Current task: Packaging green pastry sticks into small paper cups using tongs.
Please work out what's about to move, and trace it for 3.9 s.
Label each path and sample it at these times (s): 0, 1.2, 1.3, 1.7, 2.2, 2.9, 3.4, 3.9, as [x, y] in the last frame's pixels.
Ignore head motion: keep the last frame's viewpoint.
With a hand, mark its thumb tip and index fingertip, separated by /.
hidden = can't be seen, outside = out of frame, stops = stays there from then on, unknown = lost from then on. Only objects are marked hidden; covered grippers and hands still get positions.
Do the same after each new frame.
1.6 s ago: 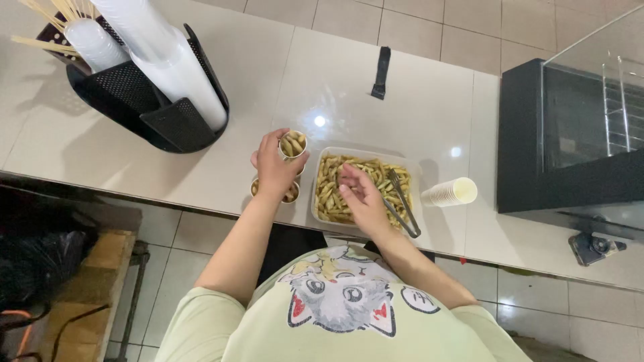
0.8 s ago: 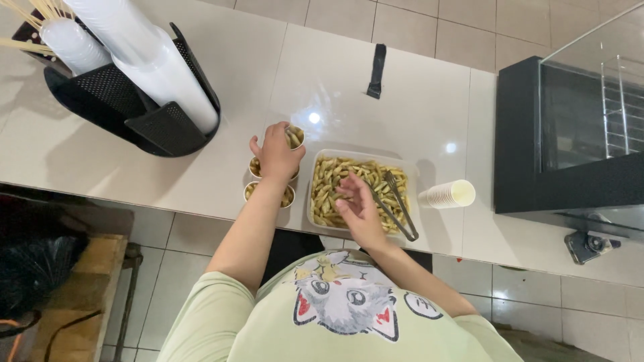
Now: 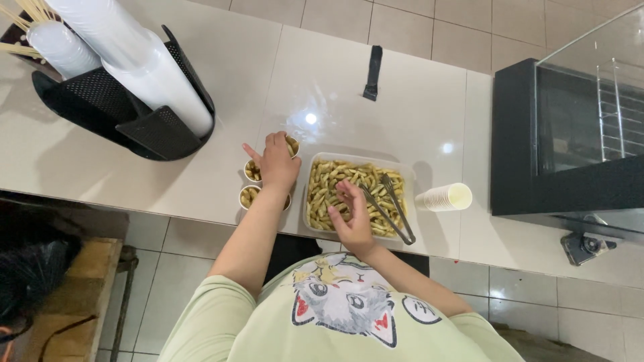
stack of white paper cups: [443, 198] [443, 198] [443, 198] [442, 194] [445, 221] [449, 228] [439, 234] [439, 229]
single white paper cup: [459, 196] [459, 196] [459, 196] [453, 193] [467, 224] [475, 233] [473, 242] [462, 239]
left hand: [296, 160]/[284, 134] [420, 221]/[418, 187] [421, 223]/[421, 191] [423, 223]/[428, 202] [436, 231]/[440, 227] [440, 233]/[440, 229] [447, 248]/[450, 209] [441, 246]/[441, 210]
right hand: [332, 208]/[344, 182] [434, 217]/[476, 206] [430, 207]/[474, 199] [419, 193]/[445, 179] [425, 224]/[458, 201] [426, 231]/[471, 217] [424, 235]/[458, 217] [418, 235]/[454, 217]

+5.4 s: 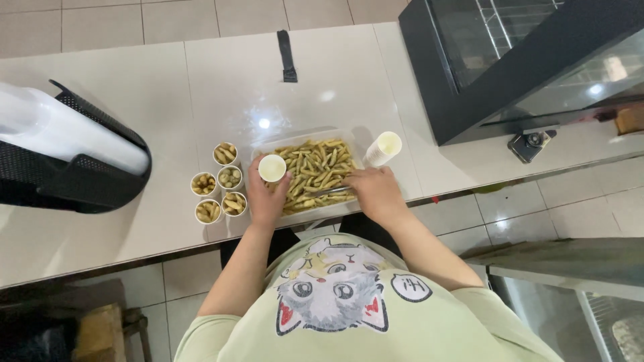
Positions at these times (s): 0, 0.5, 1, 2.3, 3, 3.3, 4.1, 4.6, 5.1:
single white paper cup: [272, 169] [275, 170] [276, 170] [277, 174] [278, 177] stops
metal tongs: [330, 190] [307, 198] [338, 165] [317, 200] [317, 171] [327, 163] [313, 180] [275, 162] [333, 158]
left hand: [289, 175]/[264, 156] [291, 175]/[263, 157] [292, 176]/[266, 158] [295, 178]/[268, 163] [294, 180]/[267, 165] [297, 179]/[271, 164] stops
right hand: [358, 189]/[346, 184] [322, 206]/[312, 197] [355, 182]/[351, 170] [332, 203]/[323, 196] [331, 189]/[327, 176] [341, 183]/[338, 170] [332, 198]/[324, 184] [303, 187]/[294, 168] [347, 180]/[342, 163]

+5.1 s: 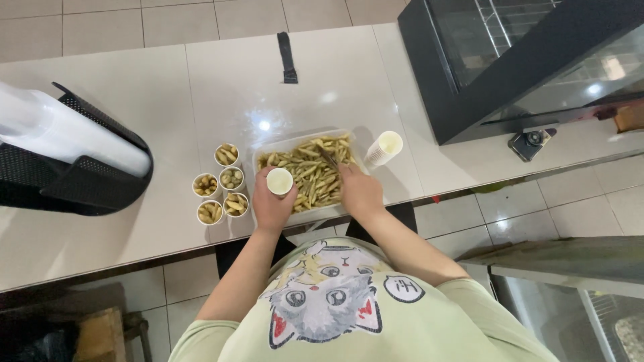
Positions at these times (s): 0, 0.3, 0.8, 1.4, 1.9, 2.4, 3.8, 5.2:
metal tongs: [331, 161] [355, 153] [335, 166] [302, 181] [348, 162] [300, 178] [313, 170] [335, 162]
right hand: [346, 182]/[341, 166] [364, 174]/[364, 160] [347, 185]/[342, 171] [318, 199]/[312, 185] [357, 178]/[356, 164] [306, 192]/[300, 179] [327, 189]/[323, 175] [350, 177]/[344, 165]

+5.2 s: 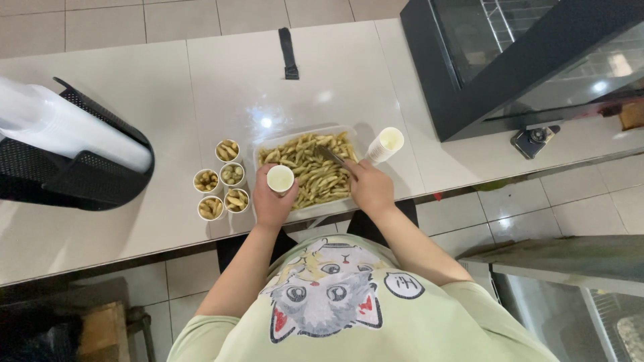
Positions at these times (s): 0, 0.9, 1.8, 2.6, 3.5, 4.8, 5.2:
metal tongs: [336, 160] [317, 174] [308, 177] [315, 177] [321, 176] [325, 155] [327, 154]
right hand: [351, 175]/[345, 163] [342, 193]/[327, 176] [331, 184]/[320, 176] [331, 188]/[326, 177] [334, 187]/[330, 176] [333, 168]/[336, 161] [336, 166]/[336, 157]

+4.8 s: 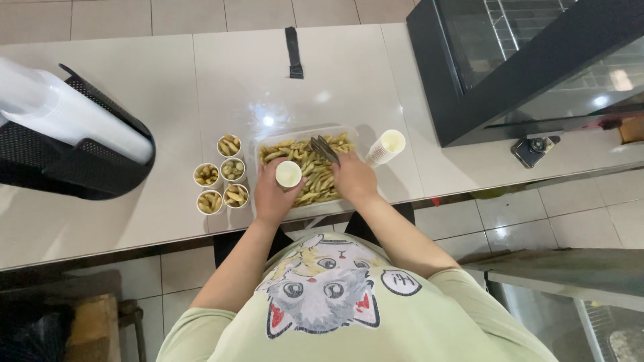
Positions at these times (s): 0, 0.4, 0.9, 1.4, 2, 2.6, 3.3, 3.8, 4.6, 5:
metal tongs: [328, 152] [331, 151] [315, 169] [318, 173] [313, 187] [354, 150] [307, 194] [319, 164] [336, 162] [315, 181]
left hand: [305, 180]/[286, 161] [306, 180]/[287, 160] [303, 178]/[284, 160] [296, 176]/[276, 157] stops
right hand: [336, 165]/[339, 158] [339, 163]/[339, 154] [330, 183]/[327, 168] [334, 188]/[329, 172] [329, 199]/[321, 187] [361, 171]/[364, 158] [316, 203]/[311, 193] [332, 181]/[331, 172] [346, 184]/[345, 170] [328, 191]/[326, 184]

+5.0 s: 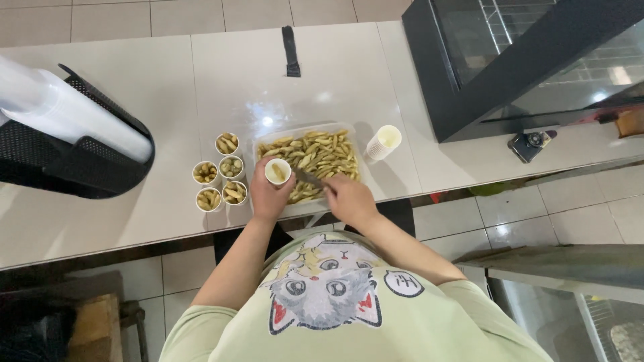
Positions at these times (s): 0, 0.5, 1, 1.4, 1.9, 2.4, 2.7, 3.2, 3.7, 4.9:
metal tongs: [313, 180] [328, 152] [327, 153] [330, 151] [314, 166] [330, 161] [311, 193] [333, 158] [335, 159] [300, 179]
right hand: [326, 190]/[323, 183] [341, 161]/[342, 157] [338, 162]/[339, 158] [341, 160]/[343, 156] [334, 179]/[330, 168] [343, 173]/[341, 164] [324, 201]/[318, 192] [347, 175]/[343, 164] [346, 176]/[344, 165] [312, 197]/[304, 181]

